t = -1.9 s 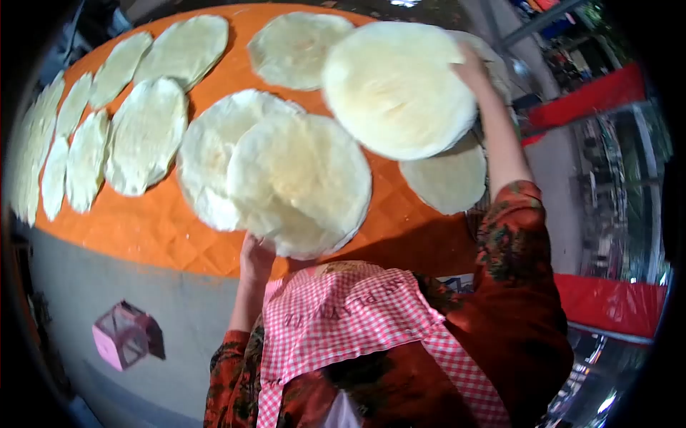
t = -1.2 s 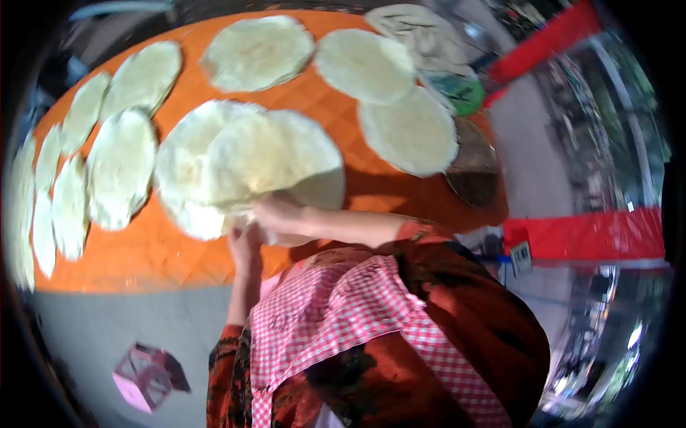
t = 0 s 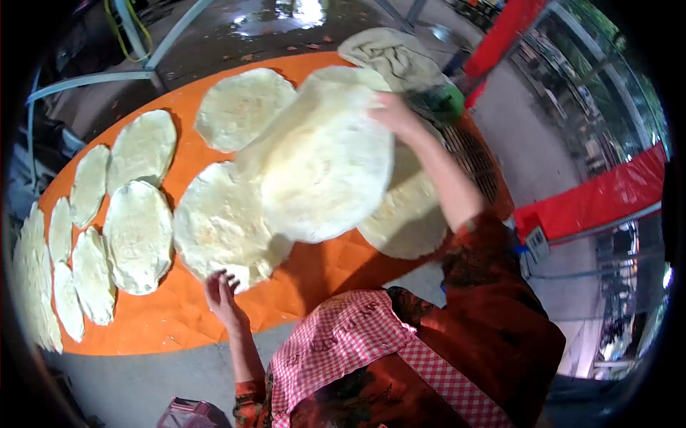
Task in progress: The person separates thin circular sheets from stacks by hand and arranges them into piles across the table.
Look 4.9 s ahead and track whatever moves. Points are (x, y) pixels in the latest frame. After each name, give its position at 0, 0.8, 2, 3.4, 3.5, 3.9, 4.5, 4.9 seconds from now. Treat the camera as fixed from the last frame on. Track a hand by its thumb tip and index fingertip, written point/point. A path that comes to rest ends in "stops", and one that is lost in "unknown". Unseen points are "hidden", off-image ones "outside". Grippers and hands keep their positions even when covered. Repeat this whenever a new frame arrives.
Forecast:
thin round dough sheet: (322, 160) (339, 152) stops
small stack of round dough sheets: (243, 108) (244, 103) (124, 262) (131, 250) (137, 249) (161, 249) (135, 247) (151, 248)
thin round dough sheet: hidden hidden hidden hidden hidden (170, 134) (210, 115) (210, 115)
left hand: (221, 278)/(220, 273) (220, 281)/(214, 281) (128, 296)/(146, 275) (134, 287)/(146, 272) (147, 287)/(153, 276) (161, 302)/(163, 293) (138, 286)/(143, 274) (160, 290)/(161, 284)
right hand: (368, 114)/(359, 106) (278, 110)/(284, 114) (160, 296)/(155, 280) (160, 274)/(165, 272) (163, 276)/(168, 276) (209, 103)/(212, 104) (149, 285)/(148, 266) (161, 282)/(168, 288)

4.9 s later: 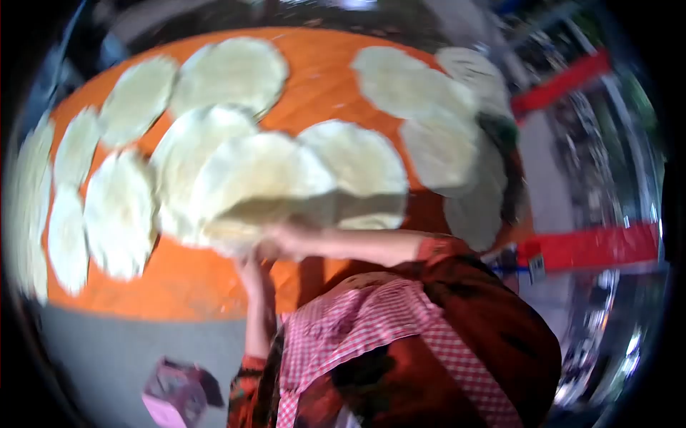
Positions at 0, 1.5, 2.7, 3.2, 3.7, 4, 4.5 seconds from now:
small stack of round dough sheets: (263, 193) (279, 212) (408, 141) hidden hidden hidden hidden
stack of round dough sheets: (359, 171) (359, 171) (345, 193) (323, 196) (184, 237) (179, 232) (177, 233)
left hand: (255, 246)/(250, 238) (239, 249)/(238, 235) (303, 218)/(304, 222) (208, 249)/(219, 247) (133, 253)/(149, 238) (130, 267)/(155, 254) (134, 265)/(155, 254)
right hand: (269, 237)/(275, 246) (326, 270)/(320, 242) (390, 231)/(385, 235) (329, 171)/(331, 166) (210, 302)/(203, 284) (157, 298)/(155, 265) (157, 279)/(161, 269)

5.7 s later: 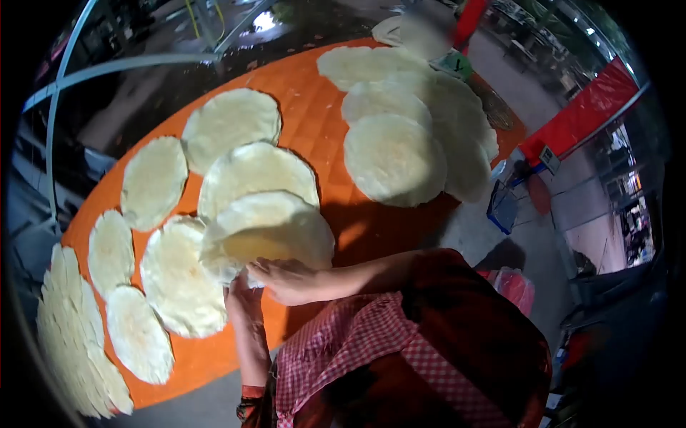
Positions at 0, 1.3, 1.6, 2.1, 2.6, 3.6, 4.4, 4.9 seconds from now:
stack of round dough sheets: (232, 125) (220, 126) (174, 107) (208, 261) (201, 262) (213, 253) (212, 256) (199, 259)
left hand: (236, 276)/(231, 263) (262, 274)/(257, 269) (254, 278)/(251, 275) (175, 317)/(190, 292) (176, 312)/(192, 288) (211, 303)/(208, 295) (197, 320)/(197, 305) (203, 305)/(198, 299)
right hand: (269, 289)/(255, 265) (240, 104)/(236, 101) (141, 106)/(141, 105) (223, 314)/(217, 299) (207, 302)/(207, 293) (215, 290)/(217, 288) (315, 144)/(317, 127) (208, 278)/(219, 276)

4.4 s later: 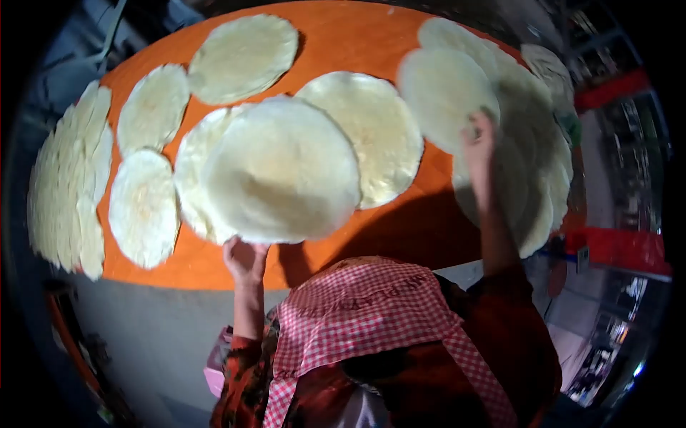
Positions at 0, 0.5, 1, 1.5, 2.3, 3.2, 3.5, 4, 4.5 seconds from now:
stack of round dough sheets: (281, 171) (283, 161) (282, 158) (283, 162) (280, 183) (242, 136) (432, 181) (438, 219) (438, 219)
stack of round dough sheets: (370, 134) (370, 134) (370, 134) (370, 134) (370, 134) (370, 134) (370, 134) (370, 134) (354, 140)
thin round dough sheet: hidden hidden hidden hidden (299, 106) (396, 39) stops
left hand: (234, 238)/(240, 218) (253, 227)/(247, 215) (243, 231)/(246, 212) (240, 229)/(248, 217) (247, 229)/(241, 219) (188, 228)/(197, 186) (252, 228)/(257, 217) (268, 256)/(269, 250) (265, 252)/(266, 248)
right hand: (457, 130)/(468, 116) (275, 200)/(287, 202) (260, 228)/(257, 208) (268, 221)/(265, 210) (316, 78)/(317, 85) (330, 162)/(332, 170) (506, 223)/(512, 210) (418, 167)/(423, 166) (398, 133)/(400, 129)

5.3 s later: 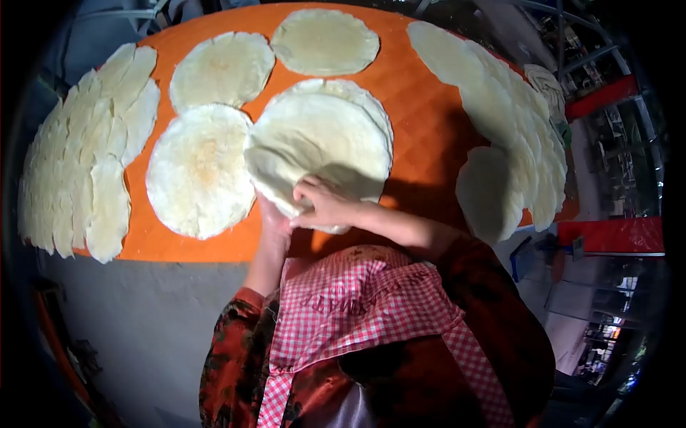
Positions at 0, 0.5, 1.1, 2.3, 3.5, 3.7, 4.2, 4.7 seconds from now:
stack of round dough sheets: (314, 163) (309, 165) (320, 162) (343, 157) (340, 158) (368, 155) (333, 156) (310, 165)
left hand: (253, 178)/(282, 164) (251, 180)/(282, 167) (298, 211)/(293, 189) (302, 210)/(294, 190) (304, 217)/(284, 197) (294, 221)/(279, 205) (280, 211)/(276, 204) (276, 213)/(288, 204)
right hand: (300, 224)/(304, 201) (311, 203)/(312, 194) (328, 214)/(321, 197) (409, 155)/(410, 145) (319, 180)/(320, 186) (413, 73)/(411, 74) (376, 143)/(377, 143) (317, 227)/(311, 207)

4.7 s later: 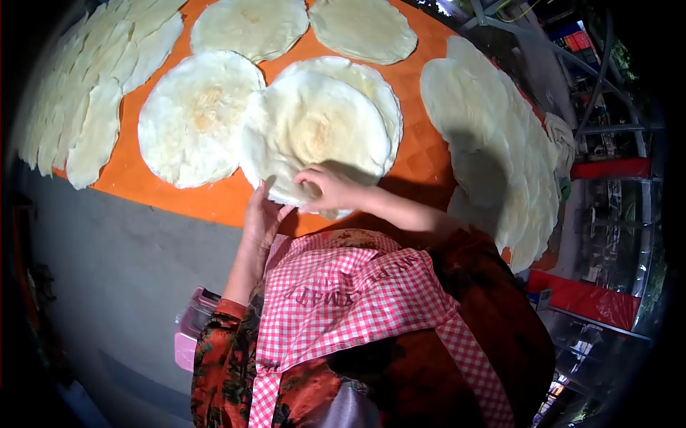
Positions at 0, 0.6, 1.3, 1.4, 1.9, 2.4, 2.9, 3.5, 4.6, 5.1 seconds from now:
stack of round dough sheets: (314, 139) (319, 141) (320, 142) (318, 146) (317, 153) (310, 151) (330, 134) (315, 142) (314, 145) (279, 157)
thin round dough sheet: hidden hidden hidden hidden (394, 83) (448, 36) (442, 43) stops
left hand: (262, 180)/(278, 174) (284, 192)/(282, 176) (288, 186)/(281, 172) (279, 189)/(272, 177) (270, 196)/(263, 183) (269, 208)/(276, 201) (286, 194)/(278, 179) (288, 193)/(287, 182) (277, 181)/(282, 179) (222, 189)/(250, 172)
right hand: (301, 206)/(300, 184) (305, 195)/(305, 181) (307, 179)/(303, 180) (338, 149)/(335, 154) (423, 40)/(419, 41) (484, 62)/(485, 62) (338, 188)/(332, 156) (302, 185)/(300, 180) (322, 211)/(318, 186) (278, 216)/(273, 176)

